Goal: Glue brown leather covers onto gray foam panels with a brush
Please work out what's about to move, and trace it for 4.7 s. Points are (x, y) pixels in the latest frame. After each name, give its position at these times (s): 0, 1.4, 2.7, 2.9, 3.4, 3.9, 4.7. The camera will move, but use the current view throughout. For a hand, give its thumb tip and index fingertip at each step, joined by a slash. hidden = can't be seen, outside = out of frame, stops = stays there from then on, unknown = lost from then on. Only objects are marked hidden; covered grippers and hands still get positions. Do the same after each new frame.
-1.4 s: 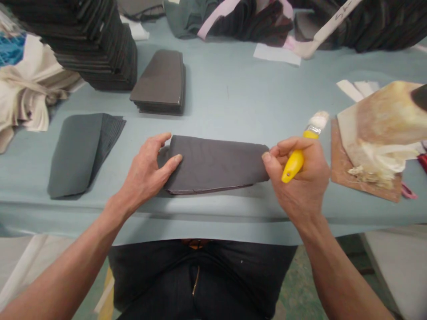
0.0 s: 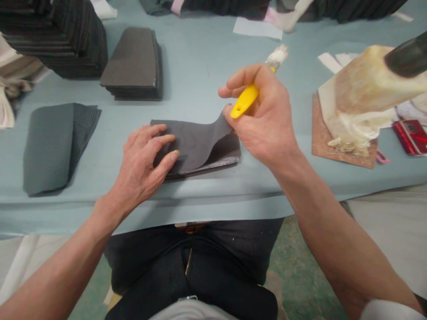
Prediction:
yellow-handled glue brush: (261, 82) (214, 41) (201, 37) (165, 7) hidden hidden hidden
brown leather cover with gray backing: (193, 144) (175, 125) (151, 117) (130, 114) (39, 81) outside (142, 249)
left hand: (177, 155)/(179, 144) (174, 145)/(168, 161) (151, 137)/(156, 155) (130, 127)/(139, 149) (8, 87)/(70, 118) outside/(64, 157) (134, 264)/(154, 247)
right hand: (227, 115)/(226, 90) (186, 85)/(176, 43) (167, 85)/(161, 50) (153, 78)/(116, 28) unknown

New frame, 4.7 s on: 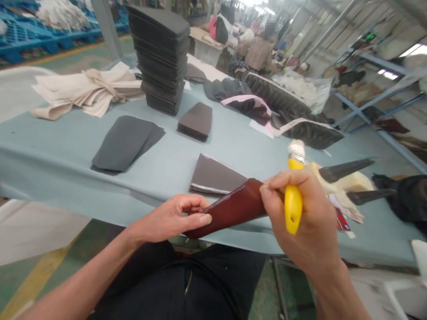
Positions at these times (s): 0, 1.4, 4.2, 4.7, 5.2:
yellow-handled glue brush: (295, 185) (307, 215) hidden hidden outside
brown leather cover with gray backing: (230, 209) (268, 233) (328, 267) (322, 261) (316, 254)
left hand: (216, 220)/(208, 224) (259, 222)/(246, 240) (285, 228)/(256, 240) (215, 207)/(205, 222) unknown
right hand: (263, 189)/(270, 191) (273, 209)/(284, 220) unknown

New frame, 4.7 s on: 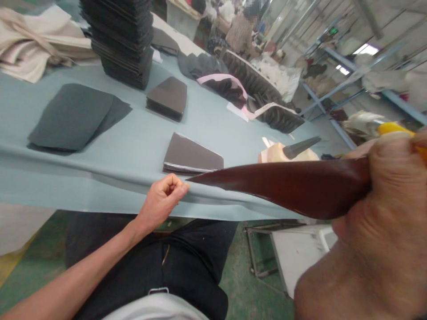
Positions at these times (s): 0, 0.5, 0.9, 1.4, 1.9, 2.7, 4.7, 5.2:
yellow-handled glue brush: hidden (378, 177) (337, 193) (361, 197) (375, 180) (328, 183) hidden hidden
brown leather cover with gray backing: (267, 207) (262, 202) (252, 206) (262, 206) (294, 204) (254, 201) (202, 154) (200, 155)
left hand: (186, 182)/(177, 198) outside/(321, 211) (280, 222)/(288, 221) (231, 212)/(228, 225) (199, 195)/(194, 223) (216, 190)/(222, 201) (173, 148)/(164, 150) (171, 149)/(166, 152)

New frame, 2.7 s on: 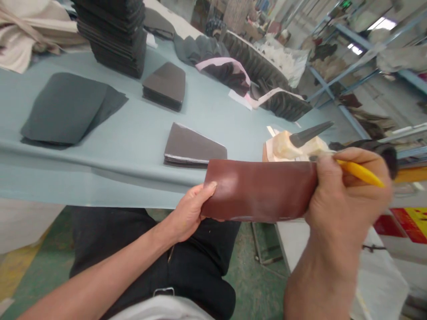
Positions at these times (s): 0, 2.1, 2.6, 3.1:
brown leather cover with gray backing: (260, 190) (203, 144) stops
left hand: (219, 180)/(226, 191) (171, 138)/(162, 141) (169, 139)/(164, 142) (172, 140)/(165, 143)

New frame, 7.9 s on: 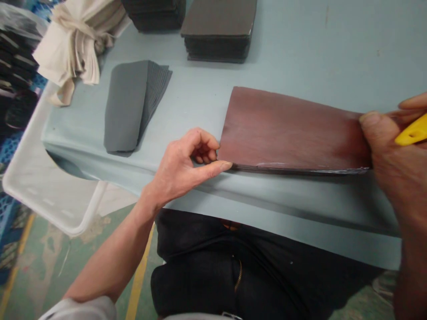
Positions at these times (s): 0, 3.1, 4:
yellow-handled glue brush: (415, 132) outside outside
brown leather cover with gray backing: (292, 133) (274, 126) (279, 129)
left hand: (230, 166)/(215, 156) (221, 147)/(209, 143) (228, 150)/(219, 150)
right hand: (350, 128)/(391, 98) (374, 114)/(412, 85) (317, 152)/(341, 139)

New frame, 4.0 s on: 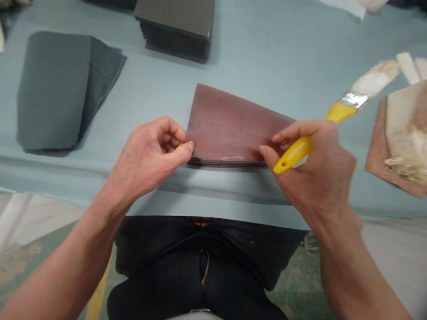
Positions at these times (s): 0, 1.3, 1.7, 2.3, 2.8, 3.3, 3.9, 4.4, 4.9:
yellow-handled glue brush: (337, 114) (339, 54) (381, 105) outside (414, 116) (255, 163) (276, 160) (376, 114) (304, 98)
brown leather cover with gray backing: (237, 129) (241, 126) (240, 125) (252, 129) stops
left hand: (193, 148)/(184, 148) (231, 185)/(235, 141) (225, 186)/(223, 138) (224, 182)/(222, 139) (209, 180)/(220, 139) (214, 179)/(217, 137) (217, 181)/(216, 137) (248, 132)/(248, 103) (244, 126)/(240, 98)
right hand: (264, 149)/(278, 138) (250, 150)/(265, 136) (250, 150)/(265, 138) (222, 174)/(229, 173) (212, 184)/(219, 181) (219, 181)/(228, 172) (238, 177)/(245, 170) (309, 124)/(315, 112) (270, 115)/(267, 97)

